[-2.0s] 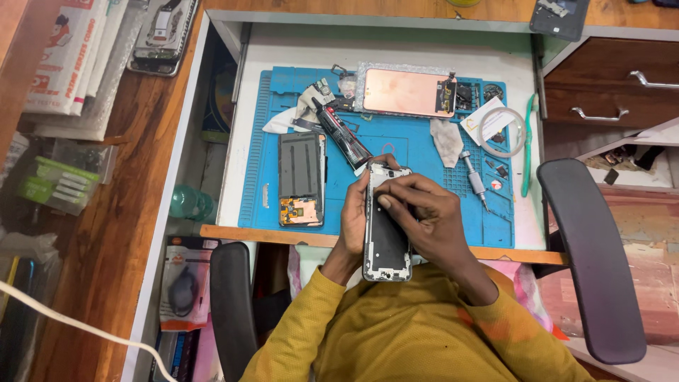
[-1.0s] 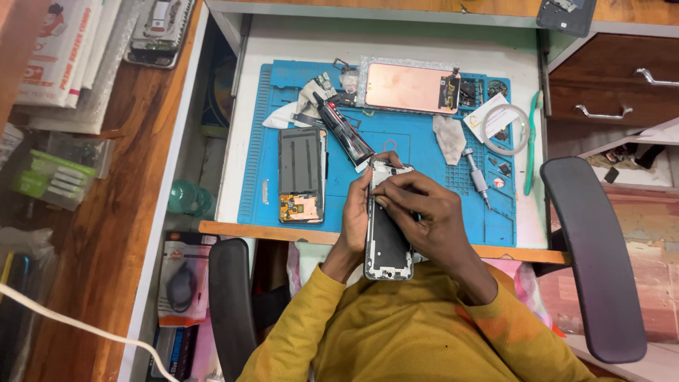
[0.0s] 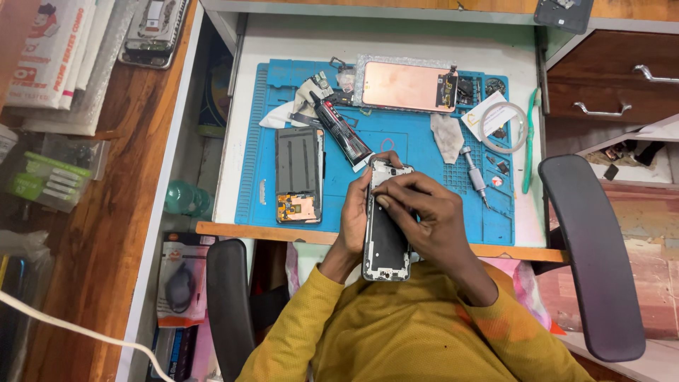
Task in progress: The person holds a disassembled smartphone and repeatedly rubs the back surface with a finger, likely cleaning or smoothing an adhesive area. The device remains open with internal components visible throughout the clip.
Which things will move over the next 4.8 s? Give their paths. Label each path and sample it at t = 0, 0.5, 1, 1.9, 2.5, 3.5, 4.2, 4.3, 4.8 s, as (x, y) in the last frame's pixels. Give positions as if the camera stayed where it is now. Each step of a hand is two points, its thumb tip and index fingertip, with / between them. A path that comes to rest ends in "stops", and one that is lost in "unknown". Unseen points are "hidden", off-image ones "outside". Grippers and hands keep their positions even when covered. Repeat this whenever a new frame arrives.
right hand: (384, 201)/(379, 188) (387, 196)/(384, 183) (386, 198)/(381, 186) (381, 207)/(378, 195) (386, 206)/(381, 192) (383, 213)/(379, 197) (396, 200)/(394, 185) (390, 204)/(387, 187) (385, 207)/(380, 190)

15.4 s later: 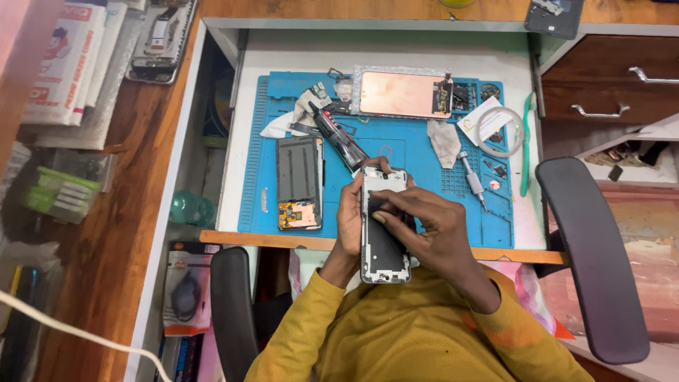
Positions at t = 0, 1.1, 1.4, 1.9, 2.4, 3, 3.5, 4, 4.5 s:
right hand: (382, 218)/(379, 193) (380, 217)/(376, 200) (380, 222)/(374, 207) (378, 214)/(374, 199) (380, 226)/(371, 211) (378, 224)/(374, 208) (378, 215)/(375, 200) (381, 229)/(373, 210) (378, 217)/(373, 204)

